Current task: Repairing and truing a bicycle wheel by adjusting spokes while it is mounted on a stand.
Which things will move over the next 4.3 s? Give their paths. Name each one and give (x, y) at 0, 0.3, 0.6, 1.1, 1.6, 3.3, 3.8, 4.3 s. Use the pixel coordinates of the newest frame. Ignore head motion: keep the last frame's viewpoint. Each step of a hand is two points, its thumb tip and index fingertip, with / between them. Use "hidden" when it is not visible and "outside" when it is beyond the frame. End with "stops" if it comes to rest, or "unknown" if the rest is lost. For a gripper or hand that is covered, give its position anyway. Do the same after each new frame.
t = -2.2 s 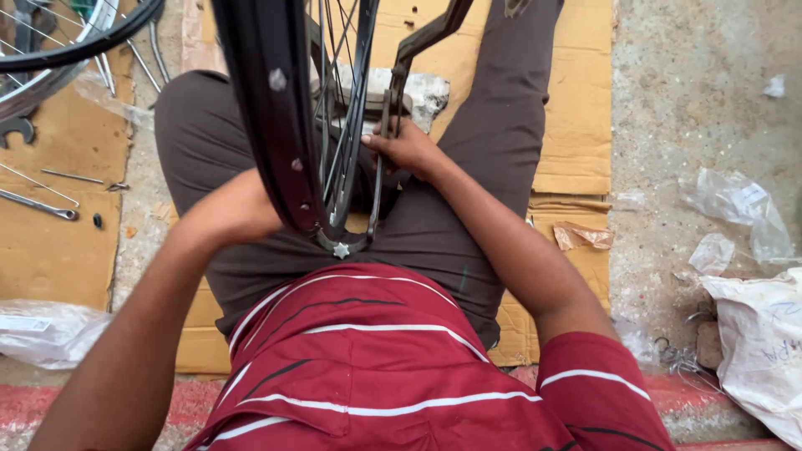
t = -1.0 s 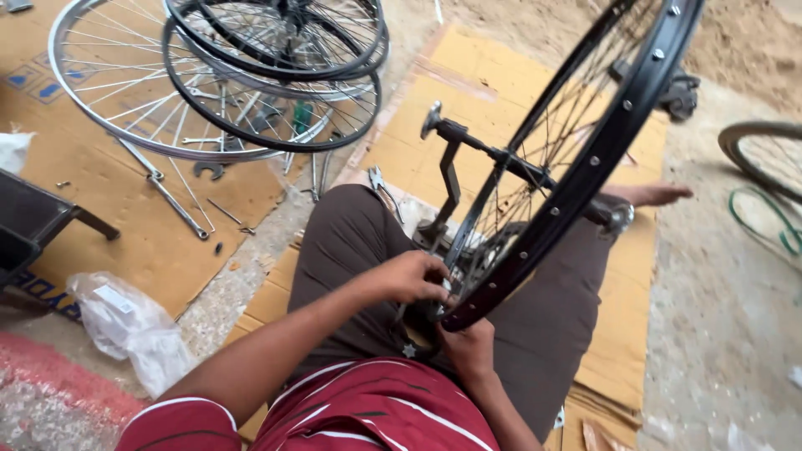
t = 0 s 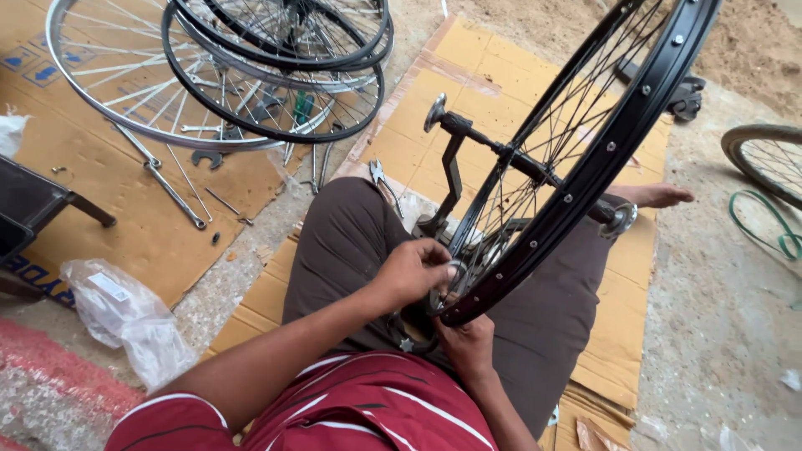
black spoked bicycle wheel: (564, 163) (569, 163) (561, 166) (534, 174) (528, 173) (487, 215) (425, 223) hidden
small round metal spoke wrench: (454, 271) (448, 282) (443, 284) (441, 278) (432, 289) hidden hidden hidden
left hand: (452, 271)/(450, 264) (440, 286)/(442, 274) (435, 295)/(440, 286) (441, 289)/(453, 282) (428, 284)/(455, 293) (471, 135)/(475, 139) unknown
right hand: (435, 309)/(441, 296) (436, 308)/(440, 300) (433, 310)/(439, 301) (432, 315)/(436, 312) (432, 317)/(439, 308) (567, 194)/(540, 202) (495, 246)/(479, 264) (443, 267)/(445, 264)

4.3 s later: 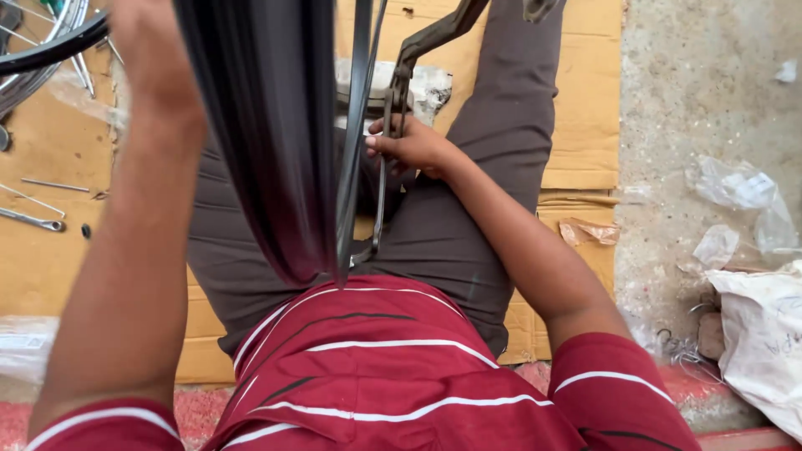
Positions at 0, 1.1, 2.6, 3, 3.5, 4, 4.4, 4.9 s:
black spoked bicycle wheel: hidden (273, 107) (279, 96) (279, 98) (276, 98) (275, 99) (274, 99) (291, 111)

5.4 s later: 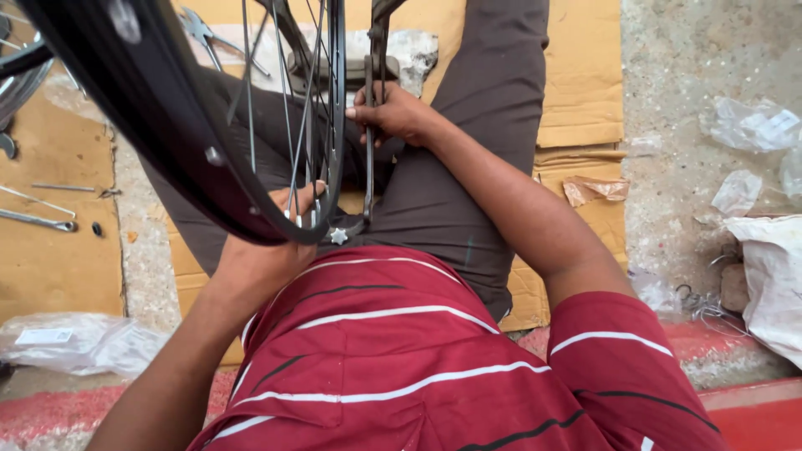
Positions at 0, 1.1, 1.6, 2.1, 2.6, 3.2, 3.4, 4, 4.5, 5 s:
black spoked bicycle wheel: (219, 88) outside outside outside outside outside outside (222, 92) stops
small round metal spoke wrench: hidden (324, 136) hidden hidden hidden hidden hidden outside hidden hidden
left hand: (316, 220)/(317, 191) (325, 142)/(324, 123) (359, 157)/(362, 138) (376, 171)/(371, 156) (282, 51)/(274, 25) outside outside outside (295, 84)/(283, 76) (320, 106)/(314, 86)
right hand: (348, 110)/(356, 109) (352, 171)/(350, 158) (359, 196)/(356, 183) (384, 95)/(371, 77) (378, 91)/(365, 104) outside outside (404, 101)/(402, 94) (347, 104)/(351, 91) (346, 106)/(353, 94)

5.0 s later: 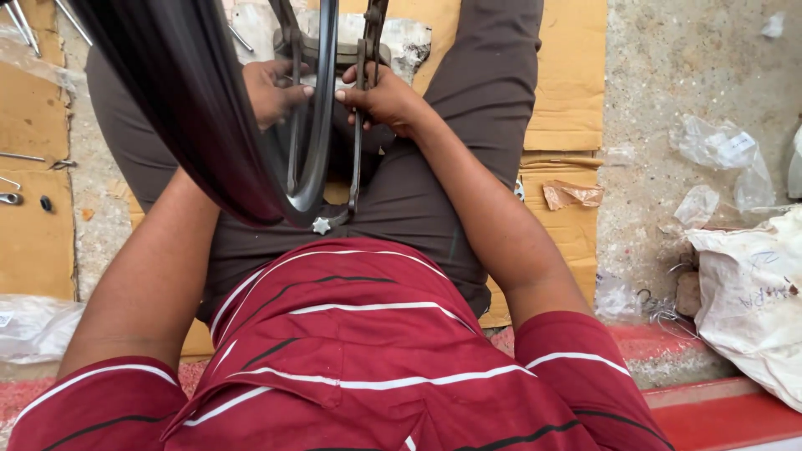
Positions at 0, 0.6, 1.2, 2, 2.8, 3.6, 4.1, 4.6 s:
black spoked bicycle wheel: (226, 81) (226, 81) (246, 45) (251, 43) (249, 44) (249, 45) (249, 46) (253, 60)
left hand: (312, 91)/(306, 69) (313, 88)/(294, 64) (307, 151)/(301, 116) (309, 186)/(312, 155) (308, 183)/(310, 155) (303, 184)/(306, 155) (308, 181)/(310, 155) (256, 173)/(263, 169)

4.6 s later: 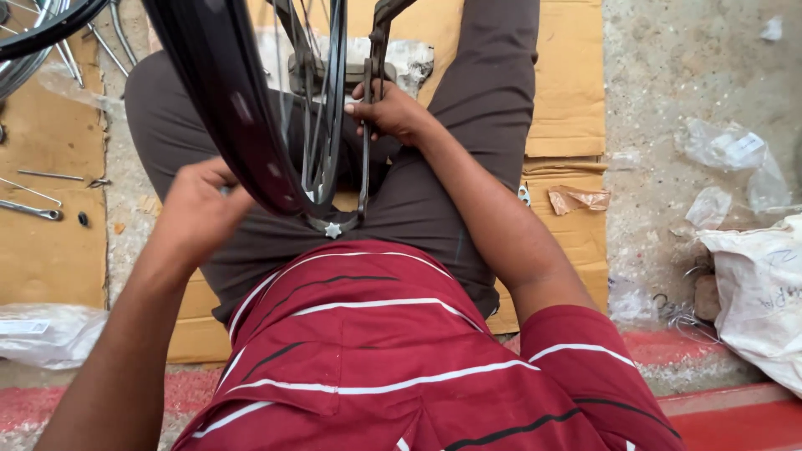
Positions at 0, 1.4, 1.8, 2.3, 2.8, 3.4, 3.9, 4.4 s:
black spoked bicycle wheel: (257, 81) outside outside outside outside outside outside outside
small round metal spoke wrench: (226, 190) (320, 163) (326, 181) (323, 167) hidden hidden hidden hidden
left hand: (265, 188)/(272, 184) (316, 171)/(321, 153) (318, 180)/(342, 164) (324, 169)/(314, 135) (175, 158)/(151, 137) outside outside outside
right hand: (347, 107)/(355, 99) (347, 179)/(343, 151) (353, 201)/(349, 164) (359, 188)/(355, 153) (378, 138)/(382, 109) outside outside outside

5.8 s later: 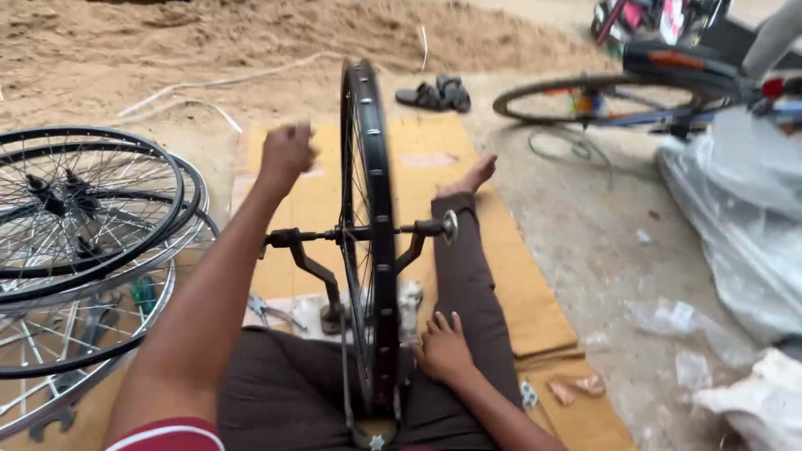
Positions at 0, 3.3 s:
right hand: (413, 334)/(426, 316) (389, 419)/(389, 403)

